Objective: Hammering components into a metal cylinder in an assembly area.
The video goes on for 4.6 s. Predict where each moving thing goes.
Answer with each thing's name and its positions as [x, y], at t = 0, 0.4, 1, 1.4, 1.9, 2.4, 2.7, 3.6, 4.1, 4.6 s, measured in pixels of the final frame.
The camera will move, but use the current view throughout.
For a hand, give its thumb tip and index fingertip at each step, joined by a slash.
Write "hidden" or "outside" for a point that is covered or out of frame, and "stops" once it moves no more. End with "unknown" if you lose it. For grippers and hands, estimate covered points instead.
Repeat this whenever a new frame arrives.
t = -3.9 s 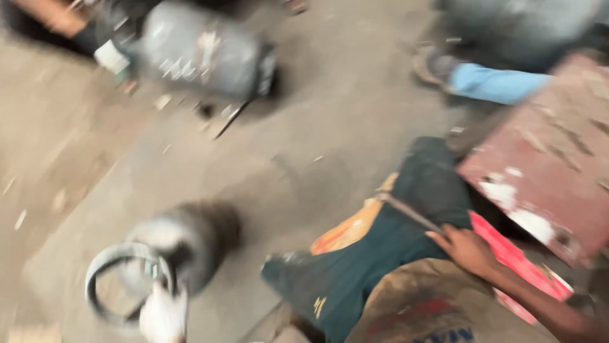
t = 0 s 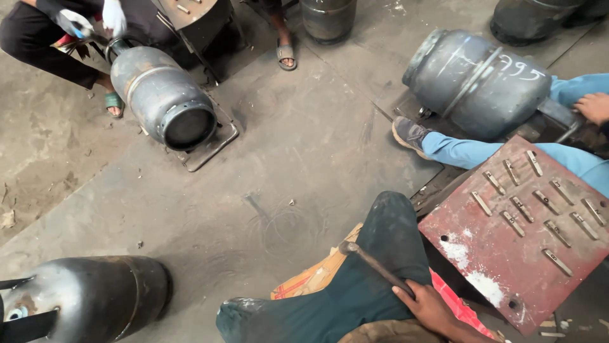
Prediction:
bolt-headed metal hammer: [377, 267] [374, 269] [365, 270] [367, 263] [380, 250] [364, 213] [331, 201] [341, 239] [327, 241] [417, 200]
gray gas cylinder marked 795: [481, 84] [481, 84] [432, 114] [350, 168] [266, 236] [255, 241] [247, 255] [257, 254] stops
small steel punch: hidden hidden hidden hidden outside outside outside outside [240, 251] [238, 261]
right hand: [396, 290]/[403, 293] [391, 290]/[400, 293] [383, 294]/[391, 297] [388, 288]/[395, 289] [399, 276]/[408, 282] [381, 245]/[384, 256] [345, 242]/[346, 245] [362, 261]/[371, 268] [347, 265]/[358, 273] [330, 243]/[337, 242]

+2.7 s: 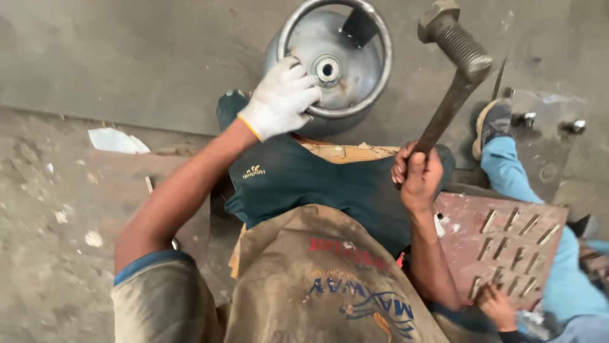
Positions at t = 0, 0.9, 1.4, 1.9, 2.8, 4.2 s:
bolt-headed metal hammer: [449, 110] [378, 141] [375, 133] [548, 192] [389, 121] [594, 218]
gray gas cylinder marked 795: [324, 74] [313, 82] stops
small steel punch: [196, 182] [209, 163] [321, 65] [313, 72] [176, 196] [195, 197]
small steel punch: [149, 184] [149, 184] [149, 184] [149, 184] [149, 184] [339, 72]
left hand: [303, 113]/[305, 105] [210, 171]/[198, 162] [322, 70]/[329, 58] [318, 78]/[323, 69] [190, 199]/[177, 195] [329, 79]/[339, 68]
right hand: [420, 156]/[406, 156] [377, 173]/[376, 183] [371, 166]/[370, 179] [398, 142]/[401, 146] [380, 156]/[379, 170] [478, 182]/[460, 162]

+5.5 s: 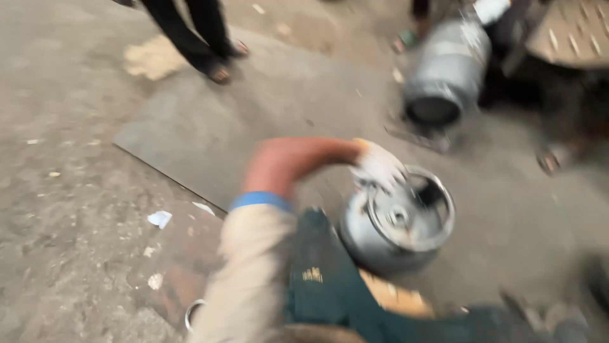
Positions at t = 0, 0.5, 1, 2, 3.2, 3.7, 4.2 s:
bolt-headed metal hammer: hidden hidden [485, 281] [561, 342] [496, 286] [507, 279] [500, 279]
gray gas cylinder marked 795: [392, 224] [387, 210] [307, 141] [256, 181] stops
small steel punch: hidden hidden [416, 209] [416, 209] [239, 283] [221, 277] [218, 276]
left hand: [342, 173]/[360, 159] [330, 180]/[343, 172] [299, 155]/[288, 149] [386, 241]/[386, 236] [238, 286]/[239, 285] [223, 284]/[214, 280] [222, 282]/[212, 278]

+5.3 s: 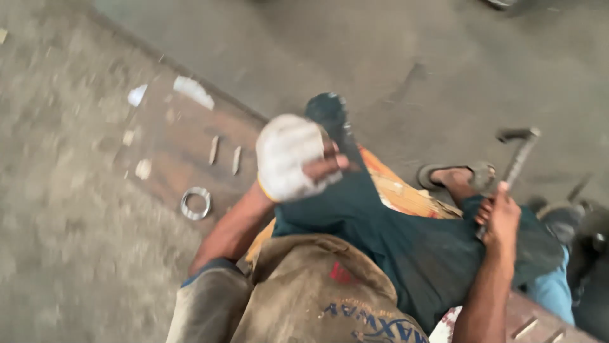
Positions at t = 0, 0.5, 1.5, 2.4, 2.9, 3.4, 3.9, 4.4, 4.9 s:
bolt-headed metal hammer: [514, 170] [518, 168] [524, 161] [528, 158] [528, 160] [544, 159] [576, 158] [545, 180] [537, 185]
gray gas cylinder marked 796: hidden hidden hidden outside outside outside [540, 35] [466, 102] [447, 127]
left hand: [353, 166]/[342, 160] [421, 206]/[432, 208] [401, 227]/[405, 207] [470, 89]/[467, 93] outside outside [454, 123]/[459, 105] [442, 82]/[457, 65] [456, 185]/[449, 148]
right hand: [506, 184]/[493, 198] [505, 182]/[491, 197] [511, 177]/[498, 193] [514, 171]/[498, 183] [515, 173]/[494, 183] [514, 175]/[497, 189] [548, 177]/[525, 190] [544, 182]/[521, 192] [519, 193]/[498, 205]

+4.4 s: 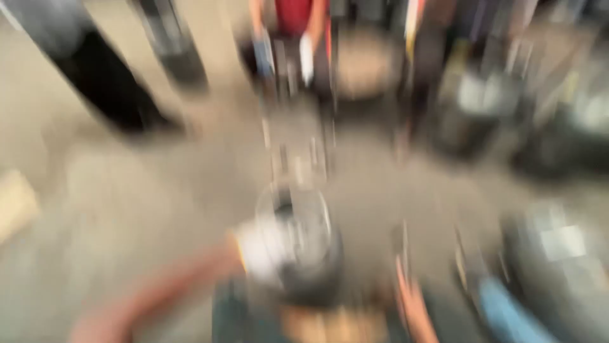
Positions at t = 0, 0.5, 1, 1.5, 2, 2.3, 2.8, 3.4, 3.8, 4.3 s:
bolt-headed metal hammer: [402, 252] [393, 260] [405, 265] [368, 268] [359, 277] [356, 270] [354, 286] [349, 256] [342, 261] [360, 277]
gray gas cylinder marked 796: [297, 243] [280, 268] [303, 243] [298, 234] [294, 240] stops
small steel punch: outside outside outside outside outside outside [234, 288] [286, 228] [276, 230] [168, 309]
left hand: [278, 240]/[283, 226] [311, 300]/[295, 278] [298, 268]/[289, 252] [297, 269]/[288, 253] [267, 302]/[260, 281] outside [252, 312]/[251, 301] [307, 241]/[309, 235] [304, 240]/[306, 235] [208, 335]/[204, 324]
right hand: [402, 254]/[401, 269] [390, 273]/[390, 290] [403, 304]/[394, 318] [364, 312]/[360, 322] [359, 314]/[360, 327] [357, 297]/[361, 312] [355, 318]/[358, 333] [355, 288]/[357, 303] [341, 291]/[350, 299] [362, 311]/[365, 326]

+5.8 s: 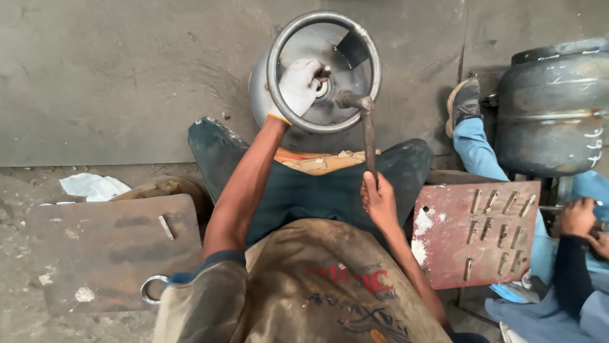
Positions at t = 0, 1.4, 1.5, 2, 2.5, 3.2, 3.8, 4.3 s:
bolt-headed metal hammer: [369, 141] [376, 179] [377, 181] [374, 169] [365, 159] [362, 165] [351, 156] hidden
gray gas cylinder marked 796: [309, 91] [309, 91] [309, 91] [303, 80] [251, 107] outside outside outside
small steel punch: [322, 74] [106, 234] [91, 240] stops
left hand: [316, 81]/[322, 72] [111, 244]/[91, 241] [103, 242]/[75, 242] [248, 43]/[284, 37] [189, 124]/[208, 110] outside outside outside

